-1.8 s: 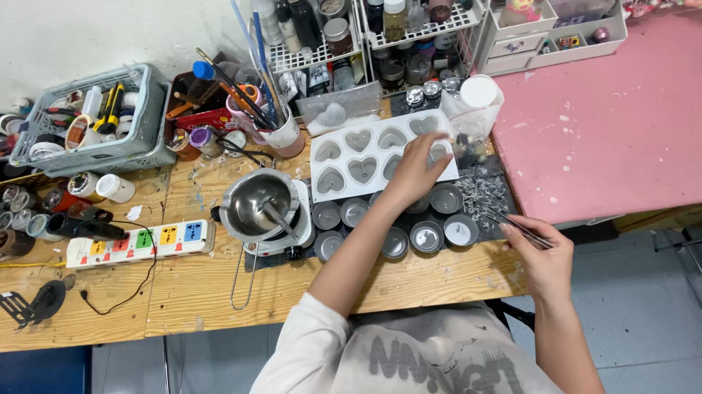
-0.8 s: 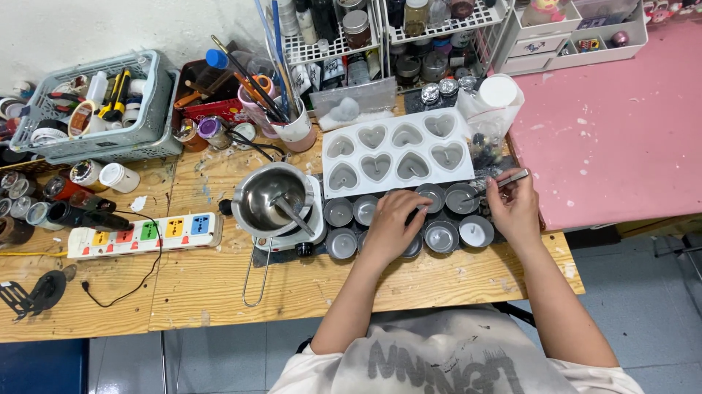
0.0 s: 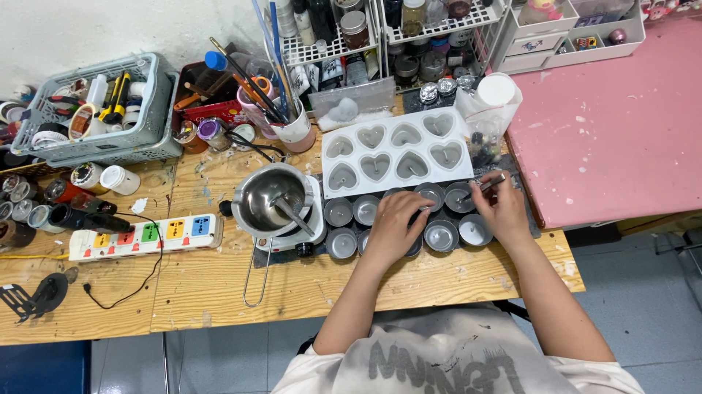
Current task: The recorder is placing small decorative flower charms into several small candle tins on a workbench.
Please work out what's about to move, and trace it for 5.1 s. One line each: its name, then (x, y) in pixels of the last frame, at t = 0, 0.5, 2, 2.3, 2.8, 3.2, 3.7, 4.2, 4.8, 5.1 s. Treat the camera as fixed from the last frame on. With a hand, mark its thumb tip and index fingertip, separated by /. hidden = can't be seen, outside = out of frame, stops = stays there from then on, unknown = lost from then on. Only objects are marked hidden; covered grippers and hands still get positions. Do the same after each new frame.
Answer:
metal tweezers: (483, 188) (504, 183) (497, 184) (507, 179) (505, 176) (509, 174) (552, 188) (550, 195) (544, 209) (522, 216)
left hand: (427, 214)/(430, 204) (445, 224)/(447, 206) (452, 218)/(451, 191) (457, 215)/(451, 187) (462, 213)/(450, 182) (462, 214)/(451, 183) (463, 214)/(451, 181) (462, 213)/(451, 182) (469, 204)/(478, 185) (465, 204)/(470, 185)
right hand: (472, 187)/(486, 181) (490, 182)/(504, 177) (486, 184)/(497, 177) (494, 176)/(507, 171) (492, 174)/(504, 171) (495, 170)/(508, 169) (544, 178)/(558, 180) (532, 195)/(547, 194) (527, 209)/(529, 199) (525, 232)/(513, 215)

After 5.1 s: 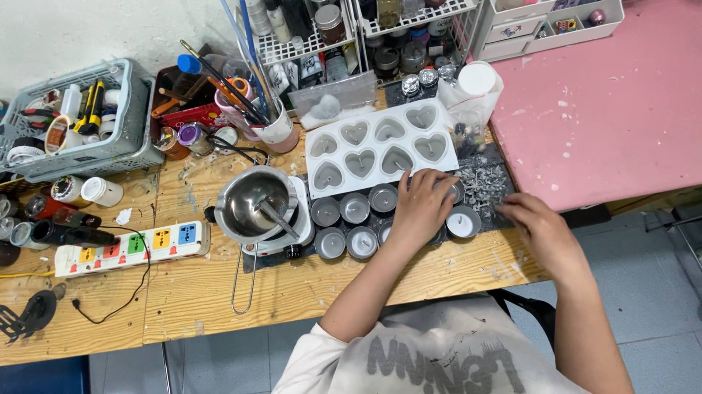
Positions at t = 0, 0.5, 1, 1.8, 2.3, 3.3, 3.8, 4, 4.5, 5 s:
metal tweezers: (508, 206) (510, 206) (495, 193) (476, 189) (502, 187) (484, 189) (471, 190) (477, 189) (478, 191) (485, 187)
left hand: (452, 198)/(455, 179) (448, 210)/(443, 178) (443, 210)/(439, 174) stops
right hand: (513, 222)/(500, 206) (517, 224)/(504, 208) (485, 194)/(489, 189) (469, 186)/(475, 186) (491, 183)/(494, 187) (480, 186)/(483, 186) (465, 187)/(469, 186) (473, 185)/(476, 185) (472, 189)/(476, 188) (482, 185)/(485, 185)

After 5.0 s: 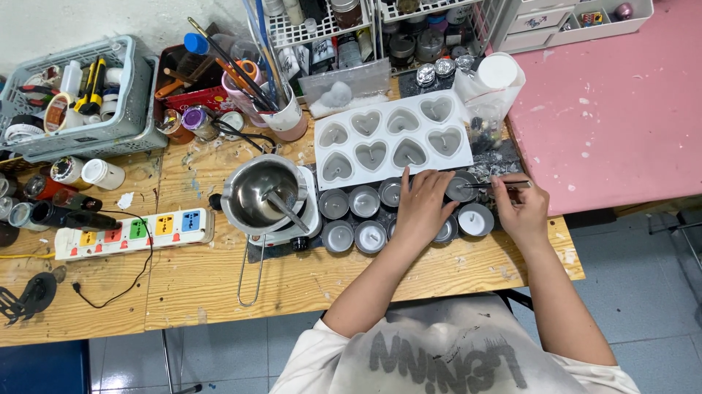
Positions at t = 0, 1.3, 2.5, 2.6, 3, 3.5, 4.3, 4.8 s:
metal tweezers: (498, 184) (523, 184) (532, 225) (530, 227) (517, 233) stops
small candle wick with metal tab: hidden hidden hidden hidden hidden (510, 179) (489, 204) (476, 189)
left hand: (454, 206)/(450, 171) (454, 206)/(451, 173) (456, 206)/(450, 173) (457, 205)/(451, 173) (456, 202)/(450, 174) (456, 198)/(452, 175) (476, 209)/(479, 199) (467, 202)/(457, 173)
right hand: (495, 181)/(498, 181) (519, 177)/(518, 181) (524, 224)/(524, 212) (520, 228)/(521, 213) (521, 194)/(525, 183) (513, 181)/(514, 177) (489, 215)/(499, 200) (482, 194)/(485, 186)

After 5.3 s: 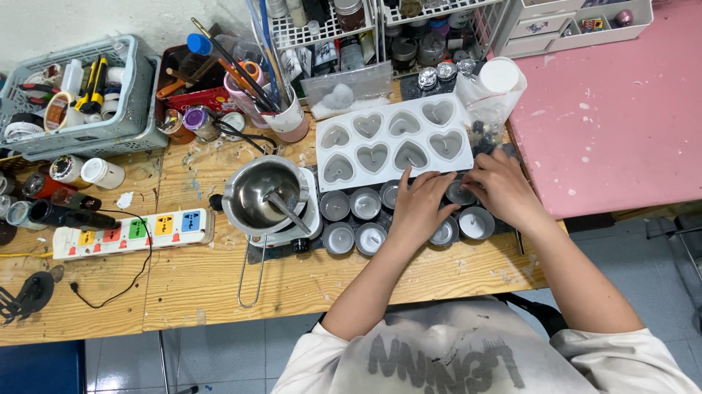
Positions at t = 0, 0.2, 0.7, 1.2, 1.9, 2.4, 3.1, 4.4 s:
small clear plastic bag of charms: (485, 131) (485, 131) (485, 131) (485, 131) (484, 131) (487, 135) (453, 236) (422, 233)
left hand: (456, 210)/(452, 174) (456, 209)/(453, 173) (454, 208)/(452, 173) (457, 201)/(451, 173) (450, 189)/(448, 171) (449, 187)/(445, 170) (444, 235)/(452, 237) (419, 248)/(394, 241)
right hand: (468, 191)/(467, 184) (466, 190)/(465, 184) (464, 191)/(465, 186) (512, 133)/(517, 128) (497, 128)/(505, 126) (498, 125)/(503, 126) (466, 247)/(486, 257) (442, 223)/(447, 232)

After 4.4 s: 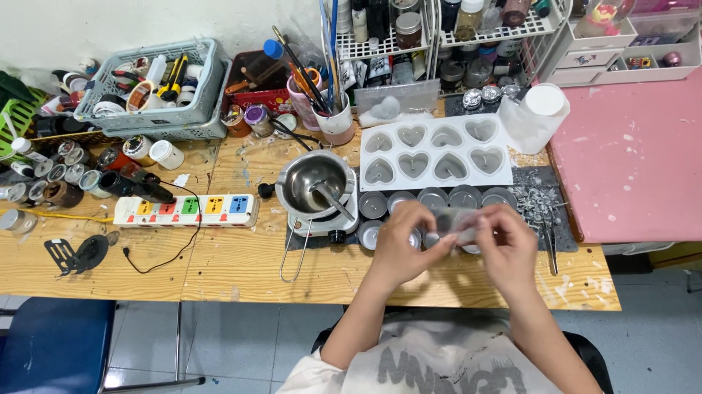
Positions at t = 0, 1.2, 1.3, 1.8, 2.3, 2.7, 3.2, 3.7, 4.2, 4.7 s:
small clear plastic bag of charms: (456, 225) (443, 234) (436, 233) (410, 250) (405, 252) (405, 252) (421, 228) (440, 222) (452, 228) (443, 226)
black flower charm: hidden hidden hidden (472, 158) (451, 157) stops
left hand: (452, 238)/(428, 229) (430, 230)/(426, 220) (420, 226)/(417, 219) (391, 240)/(391, 237) (387, 241)/(387, 238) (387, 241)/(386, 238) (397, 219)/(399, 215) (417, 212)/(419, 208) (434, 232)/(433, 216) (426, 227)/(421, 217)
right hand: (475, 222)/(479, 231) (457, 240)/(456, 223) (465, 240)/(464, 227) (481, 163)/(482, 151) (451, 157)/(452, 153) (453, 158)/(452, 155) (478, 169)/(484, 163) (476, 233)/(472, 219) (473, 233)/(460, 223) (464, 224)/(455, 217)

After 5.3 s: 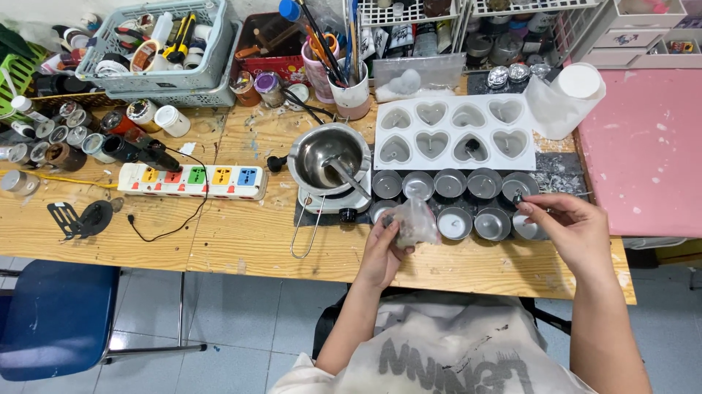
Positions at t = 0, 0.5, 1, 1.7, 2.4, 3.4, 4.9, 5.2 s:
small clear plastic bag of charms: (412, 222) (381, 243) (386, 244) (389, 244) (408, 236) (459, 221) (418, 223) (416, 224)
small dark gray flower charm: (518, 200) (477, 209) (419, 216) (418, 218) hidden hidden hidden hidden
small pale flower charm: hidden hidden hidden hidden hidden hidden (510, 218) (469, 227)
left hand: (394, 223)/(399, 213) (364, 235)/(376, 225) (367, 233)/(379, 226) (370, 233)/(381, 227) (381, 228)/(390, 221) (437, 220)/(442, 217) (393, 225)/(402, 222) (392, 224)/(401, 221)
right hand: (528, 208)/(527, 198) (487, 212)/(484, 205) (429, 219)/(426, 212) (424, 225)/(421, 220) (451, 216)/(450, 206) (472, 229)/(463, 220) (514, 226)/(516, 213) (474, 235)/(473, 223)

